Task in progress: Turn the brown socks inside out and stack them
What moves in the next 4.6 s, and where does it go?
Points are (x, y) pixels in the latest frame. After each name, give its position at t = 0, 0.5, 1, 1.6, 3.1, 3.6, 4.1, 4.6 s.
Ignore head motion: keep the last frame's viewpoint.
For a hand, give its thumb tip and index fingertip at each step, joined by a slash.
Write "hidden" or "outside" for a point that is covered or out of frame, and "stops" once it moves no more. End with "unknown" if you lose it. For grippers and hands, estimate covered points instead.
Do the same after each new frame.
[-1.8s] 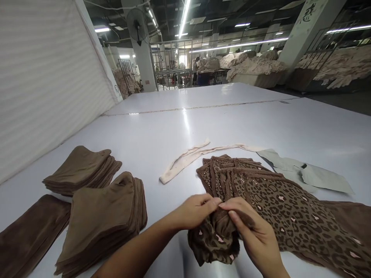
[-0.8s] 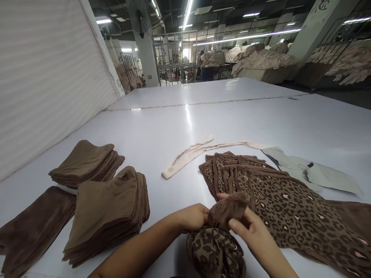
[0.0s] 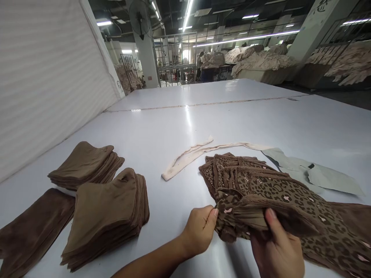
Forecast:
brown sock with leopard-print side: (249, 215) (222, 228) (243, 230) (246, 213) (239, 216) (226, 224) (233, 238) (246, 238)
left hand: (216, 209)/(210, 224) (218, 210)/(219, 203) (228, 238)/(215, 247) (217, 220)/(223, 223) (201, 193)/(200, 206) (215, 212)/(213, 216) (220, 229)/(220, 231) (218, 223)/(214, 227)
right hand: (262, 207)/(261, 195) (241, 228)/(230, 219) (247, 201)/(243, 201) (253, 208)/(249, 218) unknown

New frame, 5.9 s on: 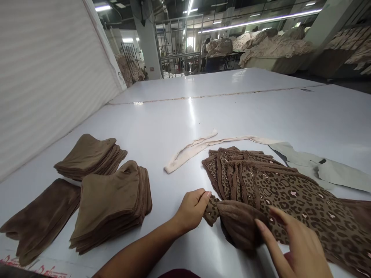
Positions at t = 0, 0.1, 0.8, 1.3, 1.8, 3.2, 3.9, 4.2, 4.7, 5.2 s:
brown sock with leopard-print side: (237, 222) (232, 217) (227, 243) (227, 229) (234, 249) (218, 239) (223, 210) (220, 218) (228, 225) (212, 232)
left hand: (209, 191)/(203, 206) (213, 192)/(207, 207) (220, 221)/(222, 223) (211, 204)/(211, 209) (225, 216)/(213, 222) (230, 221)/(232, 203) (222, 206)/(222, 212) (212, 202)/(211, 209) (219, 223)/(216, 229) (208, 205)/(204, 214)

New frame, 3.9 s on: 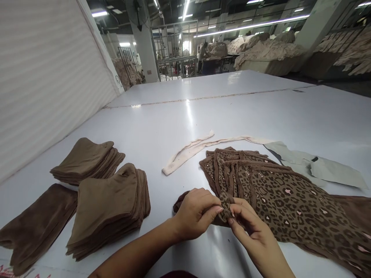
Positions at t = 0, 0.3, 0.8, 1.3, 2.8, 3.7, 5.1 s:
brown sock with leopard-print side: (219, 210) (217, 218) (224, 225) (209, 232) (207, 232) (201, 218) (205, 229)
left hand: (218, 206)/(218, 211) (209, 202)/(208, 209) (215, 222)/(213, 228) (205, 205)/(202, 215) (209, 211)/(215, 211) (196, 207)/(197, 205) (213, 183)/(209, 199)
right hand: (230, 218)/(227, 216) (235, 218)/(233, 220) (235, 214)/(229, 210) (230, 206)/(224, 203) (228, 215)/(219, 219) (242, 226)/(240, 220) (217, 205)/(207, 210)

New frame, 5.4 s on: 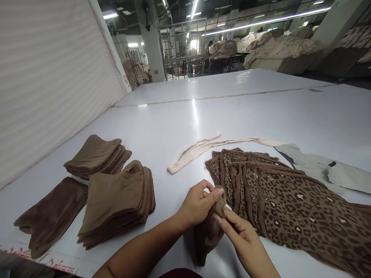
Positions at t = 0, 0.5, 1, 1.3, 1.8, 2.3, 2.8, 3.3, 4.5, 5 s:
brown sock with leopard-print side: (209, 228) (214, 216) (212, 220) (206, 234) (212, 230) (207, 230) (205, 232) (211, 232) (220, 223) (251, 131)
left hand: (221, 187)/(212, 195) (217, 201)/(205, 205) (211, 199)/(207, 211) (202, 185)/(201, 201) (202, 183)/(205, 199) (199, 182)/(195, 194) (218, 209)/(211, 214) (213, 201)/(212, 203) (178, 182)/(176, 181) (182, 167)/(181, 163)
right hand: (217, 215)/(213, 217) (223, 214)/(218, 219) (237, 218)/(232, 209) (225, 212)/(216, 219) (223, 214)/(224, 224) (223, 226)/(229, 241) (220, 216)/(218, 226) (222, 221)/(225, 234) (261, 221)/(254, 236) unknown

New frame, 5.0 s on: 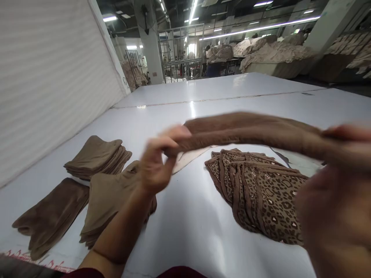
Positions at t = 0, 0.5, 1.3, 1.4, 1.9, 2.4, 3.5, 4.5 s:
brown sock with leopard-print side: (249, 131) (204, 217) (211, 207) (203, 204) (192, 201) (215, 202) (215, 205) (215, 227)
left hand: (185, 165)/(184, 162) (196, 194)/(191, 190) (200, 179)/(201, 182) (192, 175)/(193, 177) (188, 176)/(188, 179) (224, 211)/(211, 215) (218, 202)/(218, 207) (223, 216)/(220, 212)

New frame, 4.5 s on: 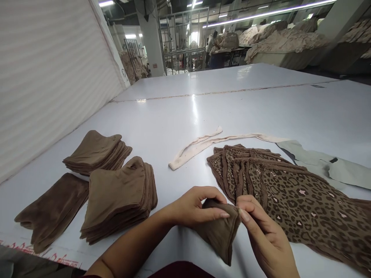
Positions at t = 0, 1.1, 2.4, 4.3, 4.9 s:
brown sock with leopard-print side: (219, 228) (204, 212) (194, 221) (118, 171) (109, 186)
left hand: (229, 216)/(225, 212) (197, 181)/(194, 180) (176, 191)/(173, 185) (92, 165)/(97, 163) (97, 189)/(95, 178)
right hand: (241, 211)/(236, 214) (245, 225)/(240, 215) (211, 208)/(210, 190) unknown

